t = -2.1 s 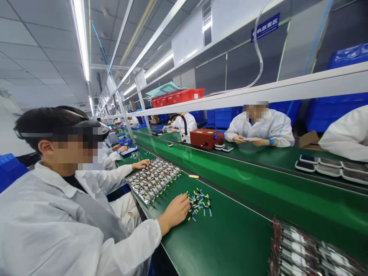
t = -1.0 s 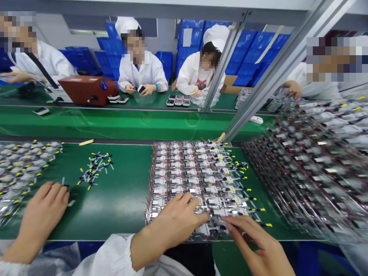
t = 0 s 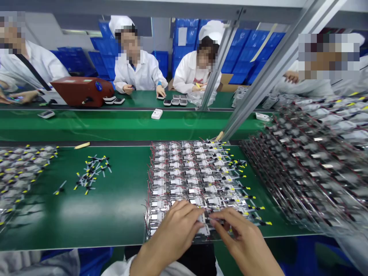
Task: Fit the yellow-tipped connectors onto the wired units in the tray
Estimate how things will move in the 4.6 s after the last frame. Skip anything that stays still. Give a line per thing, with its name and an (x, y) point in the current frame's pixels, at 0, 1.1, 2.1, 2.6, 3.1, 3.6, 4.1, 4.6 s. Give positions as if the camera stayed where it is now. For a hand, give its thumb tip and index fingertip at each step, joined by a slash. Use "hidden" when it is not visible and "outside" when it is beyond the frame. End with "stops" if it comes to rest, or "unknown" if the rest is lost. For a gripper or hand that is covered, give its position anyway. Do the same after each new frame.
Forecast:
yellow-tipped black connector: (208, 217) (206, 216) (215, 227) (215, 227) hidden hidden hidden hidden
yellow-tipped black connector: hidden hidden hidden hidden (191, 214) (213, 215) (213, 204) (203, 202)
left hand: (202, 225)/(208, 214) (204, 222)/(208, 217) (174, 207)/(178, 202) (107, 171)/(105, 171) (180, 215)/(191, 210) (202, 211)/(205, 207) (193, 207)/(200, 205) (201, 208)/(198, 202)

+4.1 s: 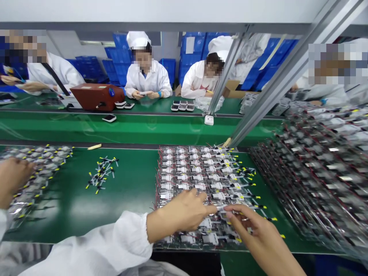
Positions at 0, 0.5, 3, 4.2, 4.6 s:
yellow-tipped black connector: (221, 210) (210, 208) hidden hidden hidden
yellow-tipped black connector: hidden hidden (196, 217) (214, 194) (210, 192)
left hand: (201, 212)/(208, 210) (209, 213)/(205, 207) (188, 216)/(187, 219) (203, 198)/(204, 195) (203, 199)/(205, 192)
right hand: (227, 213)/(224, 211) (216, 207)/(213, 207) (214, 234)/(208, 216) (221, 192)/(215, 192) (216, 194)/(212, 196)

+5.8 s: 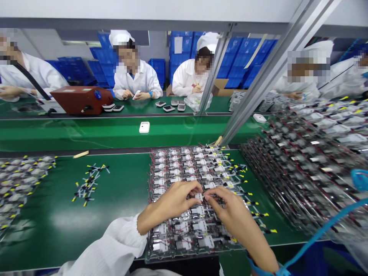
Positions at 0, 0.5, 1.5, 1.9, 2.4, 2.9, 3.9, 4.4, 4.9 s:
yellow-tipped black connector: hidden hidden hidden hidden hidden (181, 198) (204, 185) (199, 186) (197, 185)
left hand: (202, 203)/(203, 194) (201, 203)/(202, 195) (201, 202)/(202, 197) (200, 206)/(201, 200) (109, 175)/(105, 175) (169, 200)/(170, 202) (189, 190)/(197, 190) (193, 191)/(197, 188) (194, 187)/(200, 184)

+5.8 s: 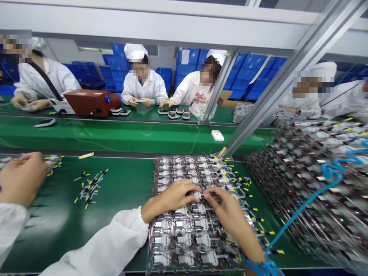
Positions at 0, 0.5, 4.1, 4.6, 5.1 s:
yellow-tipped black connector: hidden hidden hidden (203, 197) (204, 186)
left hand: (200, 201)/(202, 193) (200, 202)/(202, 195) (101, 177)/(101, 177) (197, 201)/(199, 198) (184, 188)/(191, 192)

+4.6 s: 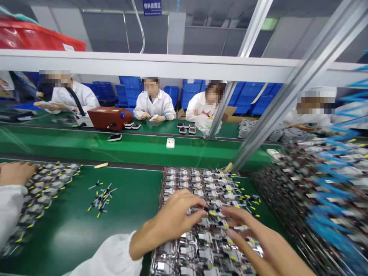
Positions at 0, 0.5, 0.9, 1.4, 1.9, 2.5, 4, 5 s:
yellow-tipped black connector: (212, 210) (212, 201) (213, 201) (212, 200) (211, 199) (208, 200) (206, 201) hidden
left hand: (206, 214)/(207, 211) (193, 201)/(200, 206) (197, 204)/(202, 204) (197, 203)/(200, 203) (198, 204)/(203, 202) (205, 206)/(208, 201) (203, 205)/(205, 201) (141, 190)/(147, 184)
right hand: (235, 238)/(228, 214) (222, 200)/(219, 203) (220, 202)/(222, 203) (217, 201)/(214, 203) (218, 201)/(214, 201) (210, 201)/(209, 203) (208, 202)/(206, 205) unknown

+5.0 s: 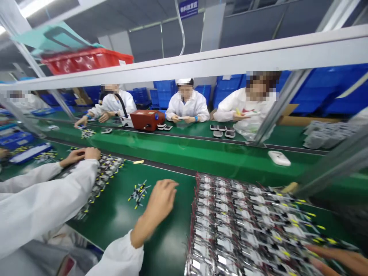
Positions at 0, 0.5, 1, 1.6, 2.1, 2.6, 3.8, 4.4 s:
yellow-tipped black connector: hidden hidden (150, 192) (263, 214) (262, 212) (255, 210) (246, 208) (246, 207)
left hand: (174, 191)/(179, 185) (141, 198)/(143, 197) (155, 190)/(155, 190) (273, 204)/(257, 209) (233, 206)/(247, 212) (245, 214)/(247, 209) stops

